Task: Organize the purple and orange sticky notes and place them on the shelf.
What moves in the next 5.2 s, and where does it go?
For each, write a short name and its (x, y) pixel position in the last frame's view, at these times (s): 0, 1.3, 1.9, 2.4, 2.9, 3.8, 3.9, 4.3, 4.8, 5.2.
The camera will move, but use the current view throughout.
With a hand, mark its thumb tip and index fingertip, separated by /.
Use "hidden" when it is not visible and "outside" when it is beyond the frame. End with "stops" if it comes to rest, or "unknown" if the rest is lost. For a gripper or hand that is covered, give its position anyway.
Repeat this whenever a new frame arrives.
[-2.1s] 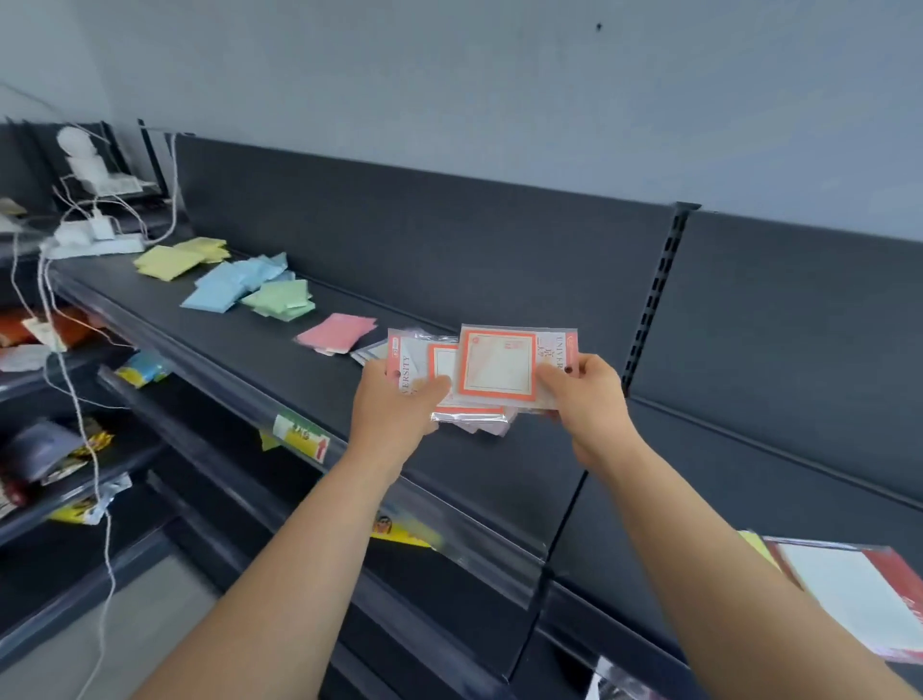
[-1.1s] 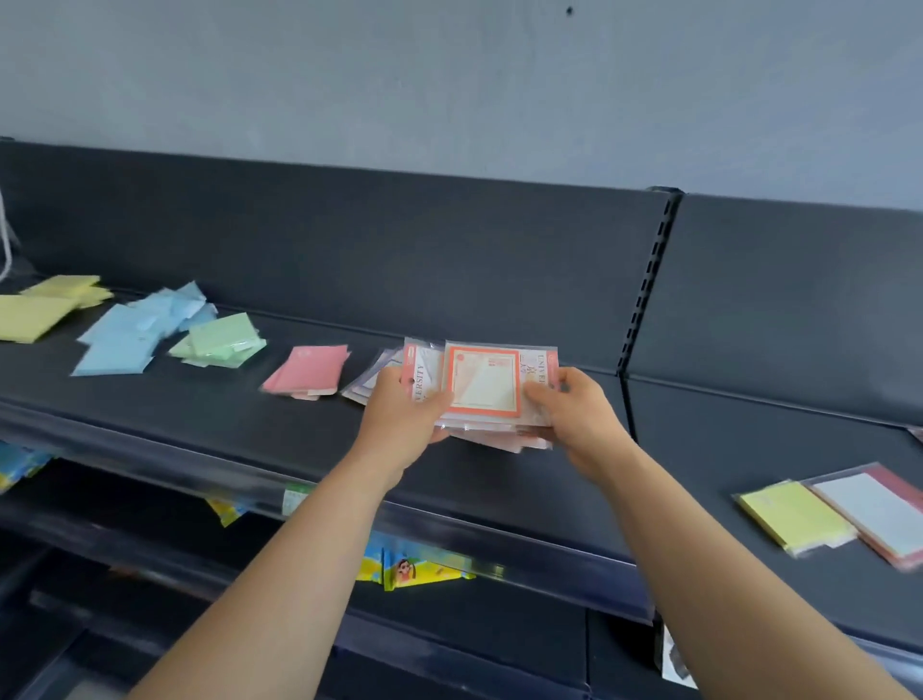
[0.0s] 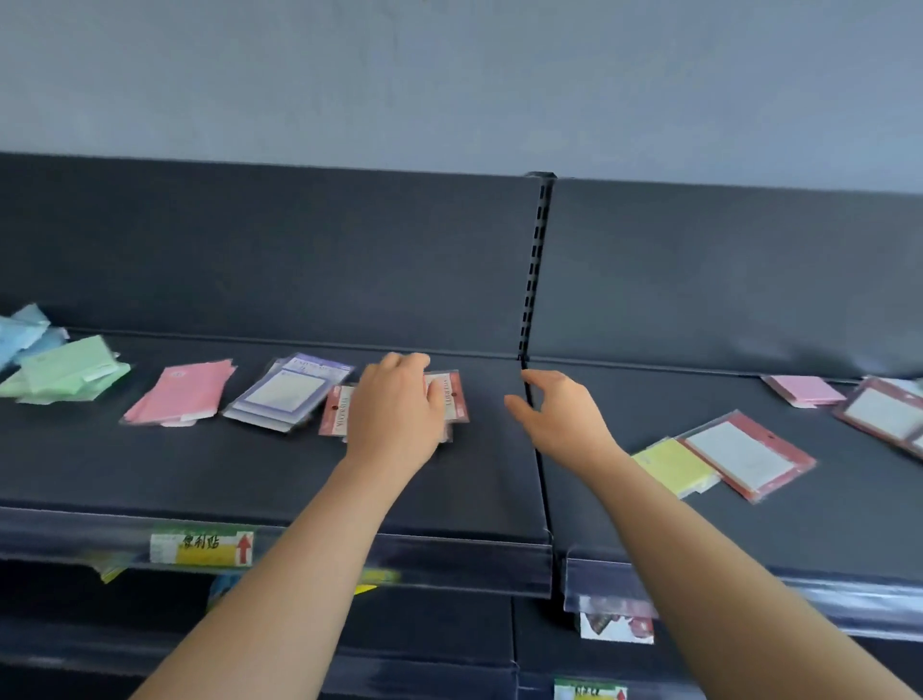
orange-bordered sticky note pack: (437, 395) hidden hidden (381, 392) (381, 392) (381, 392) (381, 392) (405, 391) (393, 372) (388, 375)
red pack of white sticky notes: (746, 453) (842, 436) (872, 421) (825, 398) (594, 401) (398, 413) (433, 397) (501, 418) (464, 414) (489, 426)
red pack of white sticky notes: hidden outside outside (854, 408) (635, 403) (451, 413) (489, 396) (547, 408) (502, 407) (502, 408)
left hand: (429, 372)/(422, 357) (874, 459)/(789, 414) (888, 424)/(823, 394) (840, 405)/(829, 392) (616, 407)/(577, 385) (413, 434)/(400, 399) (438, 419)/(424, 387) (444, 418)/(424, 380) (427, 393)/(406, 361) (467, 379)/(459, 362)
right hand: (510, 392)/(524, 368) outside outside (875, 400)/(868, 398) (655, 392)/(658, 381) (469, 407)/(477, 395) (506, 395)/(512, 384) (566, 408)/(560, 409) (513, 405)/(517, 397) (534, 398)/(543, 377)

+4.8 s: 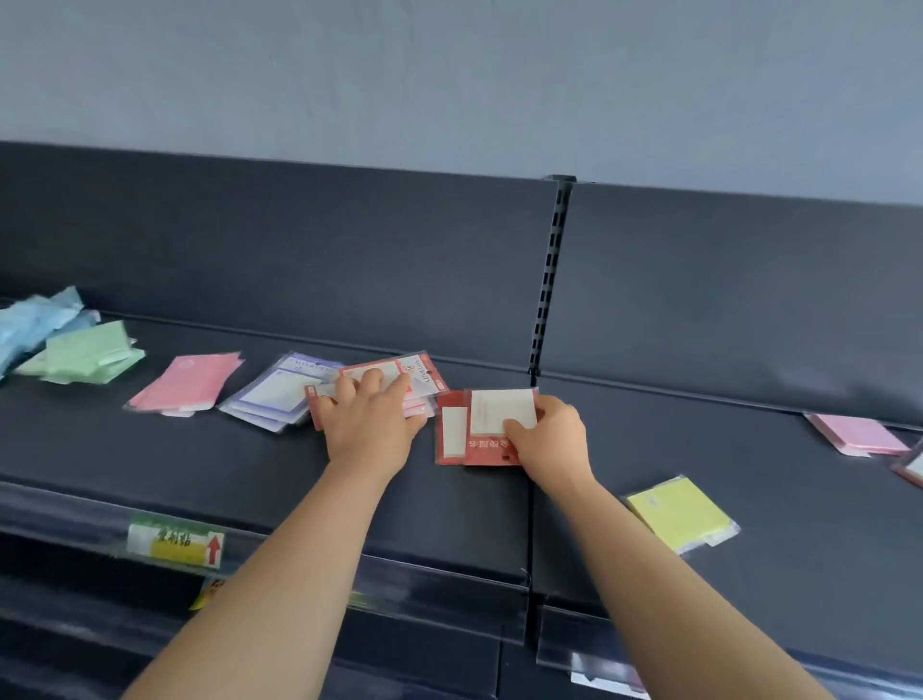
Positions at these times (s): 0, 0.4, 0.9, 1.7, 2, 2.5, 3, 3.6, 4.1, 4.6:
red pack of white sticky notes: (459, 429) (475, 445) stops
red pack of white sticky notes: outside outside outside outside outside (904, 471) (838, 415) (547, 407) (499, 416) (487, 423)
purple-bordered sticky note pack: outside outside outside outside outside outside outside (698, 416) (595, 421) (485, 380)
left hand: (422, 404)/(405, 368) (458, 394)/(454, 374) (707, 452)/(699, 428) outside outside/(897, 446) outside/(858, 450) (839, 429)/(819, 405) (534, 424)/(534, 396) (479, 415)/(460, 404) (447, 382)/(441, 376)
right hand: (511, 424)/(519, 414) (531, 420)/(545, 397) (789, 478)/(809, 444) outside outside outside outside (706, 386)/(701, 382) (631, 406)/(621, 394) (521, 369)/(512, 359)

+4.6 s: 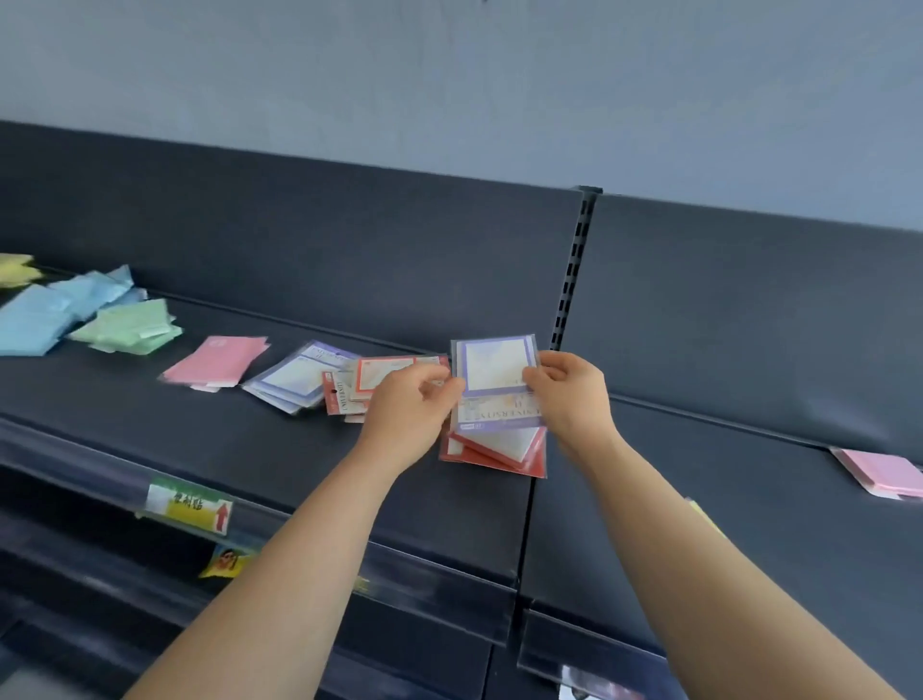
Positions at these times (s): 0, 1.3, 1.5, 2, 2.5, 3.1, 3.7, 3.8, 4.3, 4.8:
purple-bordered sticky note pack: (496, 382) (336, 364) (308, 364) stops
yellow sticky note pad: (702, 515) (702, 515) (702, 515) (702, 515) (801, 559) (819, 555) (585, 451) (526, 436) (187, 388) (26, 350)
pink sticky note pad: outside outside outside outside outside outside (688, 467) (621, 443) (312, 383) (150, 342)
left hand: (458, 381)/(453, 375) (312, 342)/(322, 327) (379, 362)/(393, 357) (641, 508)/(614, 483) (812, 584)/(757, 525) (820, 582)/(798, 519) (568, 464)/(572, 400) (512, 449)/(499, 391) (177, 386)/(186, 364) outside/(14, 327)
right hand: (533, 375)/(525, 364) (377, 360)/(388, 354) (450, 390)/(457, 394) (725, 518)/(740, 503) outside outside (718, 463)/(694, 426) (653, 440)/(627, 402) (333, 373)/(316, 346) (176, 330)/(160, 313)

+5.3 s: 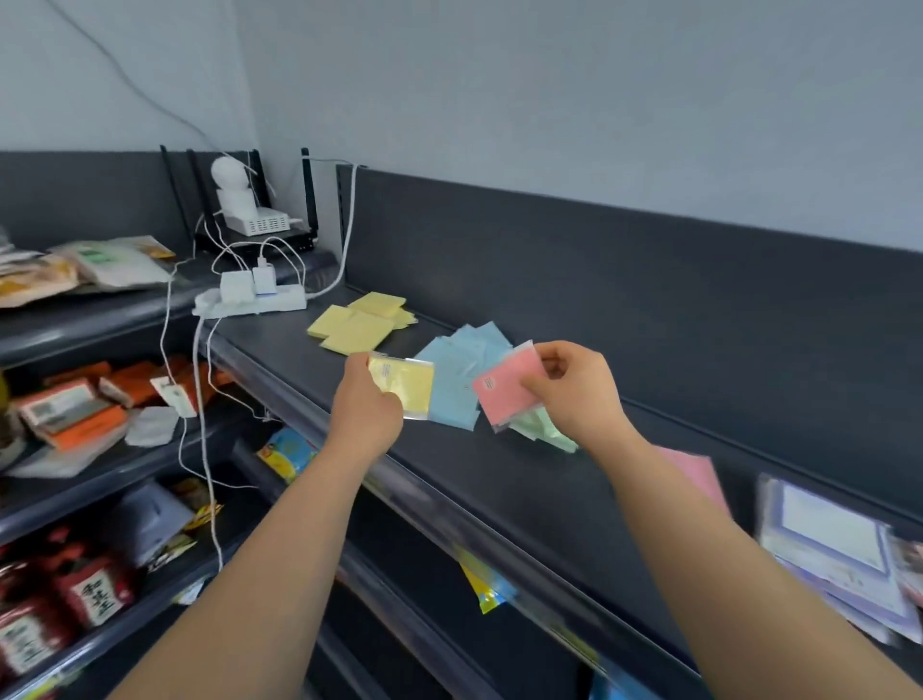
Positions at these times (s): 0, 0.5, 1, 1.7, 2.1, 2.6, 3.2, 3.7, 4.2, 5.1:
yellow sticky note pad: (401, 385) (344, 342) (350, 333) (356, 339) (356, 339) hidden hidden hidden hidden hidden
pink sticky note pad: (511, 385) (427, 344) (444, 351) (670, 458) (676, 479) (733, 519) (733, 519) hidden hidden hidden
left hand: (376, 395)/(379, 360) (338, 353)/(337, 332) (361, 350)/(345, 316) (632, 467)/(636, 466) (639, 480)/(646, 469) (732, 488)/(739, 468) outside unknown
right hand: (532, 375)/(523, 358) (449, 338)/(443, 326) (467, 349)/(466, 336) (702, 467)/(711, 449) (705, 495)/(731, 510) (851, 547)/(874, 521) unknown

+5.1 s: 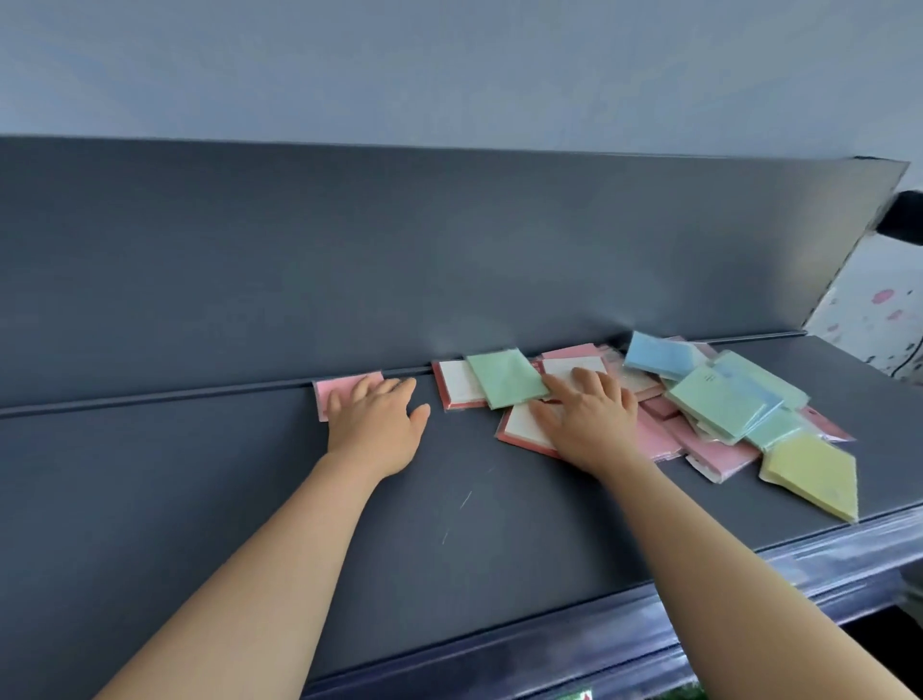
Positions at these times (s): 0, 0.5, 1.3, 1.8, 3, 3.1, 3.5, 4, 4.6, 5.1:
green sticky note pad: (506, 377) (404, 411) (418, 421) (399, 439) (272, 482) (278, 491) (233, 486) stops
red pack of white sticky notes: (528, 429) (528, 429) (528, 429) (528, 429) (528, 429) (528, 429) (389, 492) (354, 486) (90, 466) outside
red pack of white sticky notes: (571, 372) (468, 403) (466, 403) (464, 407) (391, 423) (393, 421) (402, 415) (400, 416) (256, 401) outside
left hand: (421, 401)/(408, 376) (371, 401)/(353, 396) (402, 417)/(368, 418) (414, 445)/(362, 424) (251, 468)/(246, 433) (313, 459)/(298, 431) (402, 512)/(343, 455) (369, 502)/(327, 454) (95, 456)/(89, 431) outside
right hand: (535, 398)/(543, 371) (464, 401)/(459, 380) (473, 425)/(466, 415) (473, 443)/(436, 434) (395, 502)/(450, 433) (414, 480)/(456, 424) (413, 436)/(444, 392) (390, 469)/(445, 414) (256, 435)/(294, 401) outside

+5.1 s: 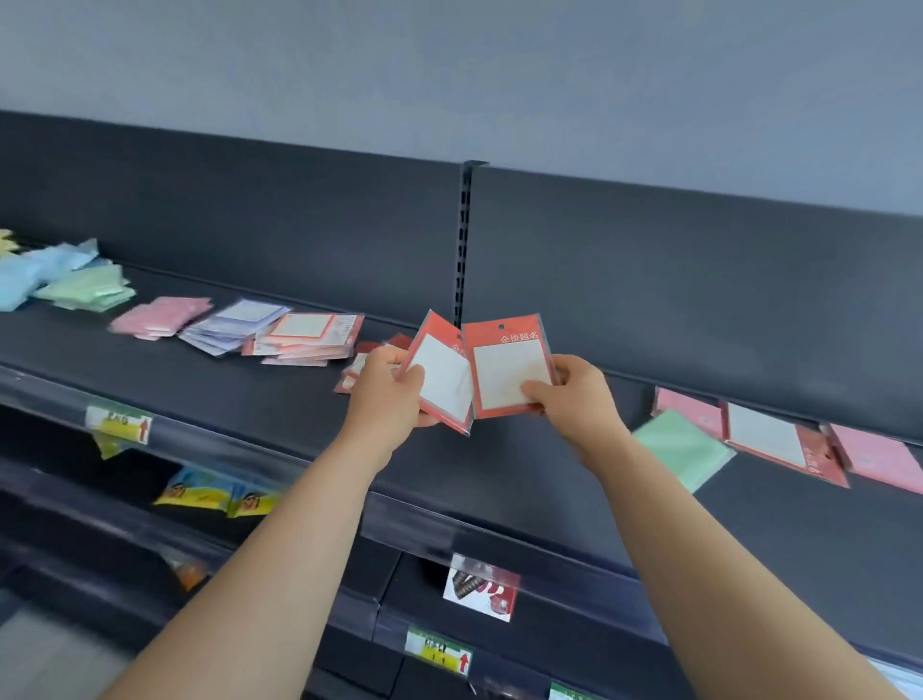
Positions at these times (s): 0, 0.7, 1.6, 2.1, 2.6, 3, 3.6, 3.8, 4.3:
green sticky note pad: (682, 449) (682, 449) (682, 449) (684, 452) (671, 445) (645, 418) (411, 356) (308, 344) (120, 319)
red pack of white sticky notes: (440, 372) (388, 366) (356, 362) (356, 362) (356, 362) (356, 362) hidden hidden hidden
red pack of white sticky notes: (509, 365) (418, 356) (392, 361) stops
red pack of white sticky notes: (780, 442) (780, 442) (780, 442) (773, 436) (768, 457) (760, 462) (511, 359) (413, 343) (241, 321)
left hand: (412, 366)/(414, 354) (353, 358)/(357, 351) (563, 383)/(559, 369) (691, 462)/(639, 410) (668, 465)/(641, 420) (629, 420)/(608, 400) (396, 358)/(388, 341) (299, 347)/(298, 328) (119, 324)/(117, 307)
right hand: (531, 390)/(527, 370) (423, 366)/(434, 368) (661, 415)/(666, 406) (783, 462)/(771, 474) (749, 471)/(800, 453) (741, 452)/(795, 419) (536, 343)/(529, 335) (438, 327)/(429, 319) (265, 305)/(261, 297)

